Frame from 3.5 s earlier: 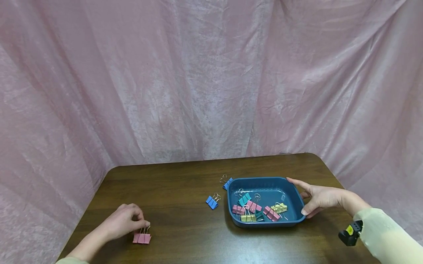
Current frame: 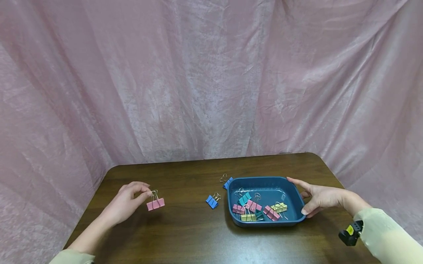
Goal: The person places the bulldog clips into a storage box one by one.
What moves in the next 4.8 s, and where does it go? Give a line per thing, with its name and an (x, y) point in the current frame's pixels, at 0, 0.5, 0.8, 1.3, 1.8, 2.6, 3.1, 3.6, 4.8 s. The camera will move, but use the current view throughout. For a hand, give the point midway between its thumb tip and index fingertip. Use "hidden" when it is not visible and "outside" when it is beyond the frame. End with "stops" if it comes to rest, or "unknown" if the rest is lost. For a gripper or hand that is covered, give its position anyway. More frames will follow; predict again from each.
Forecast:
pink bulldog clip: (156, 204) (161, 199) (165, 198) (170, 196) (178, 193) (188, 190) (194, 189) (204, 187) (226, 187)
left hand: (150, 194) (157, 190) (160, 189) (165, 186) (173, 184) (184, 180) (190, 179) (199, 177) (221, 176)

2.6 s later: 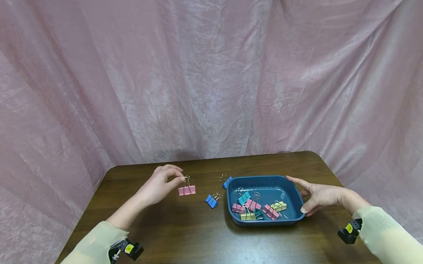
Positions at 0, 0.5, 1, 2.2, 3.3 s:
pink bulldog clip: (187, 190) (194, 189) (203, 187) (225, 187) (239, 189)
left hand: (183, 180) (189, 179) (198, 177) (220, 176) (235, 179)

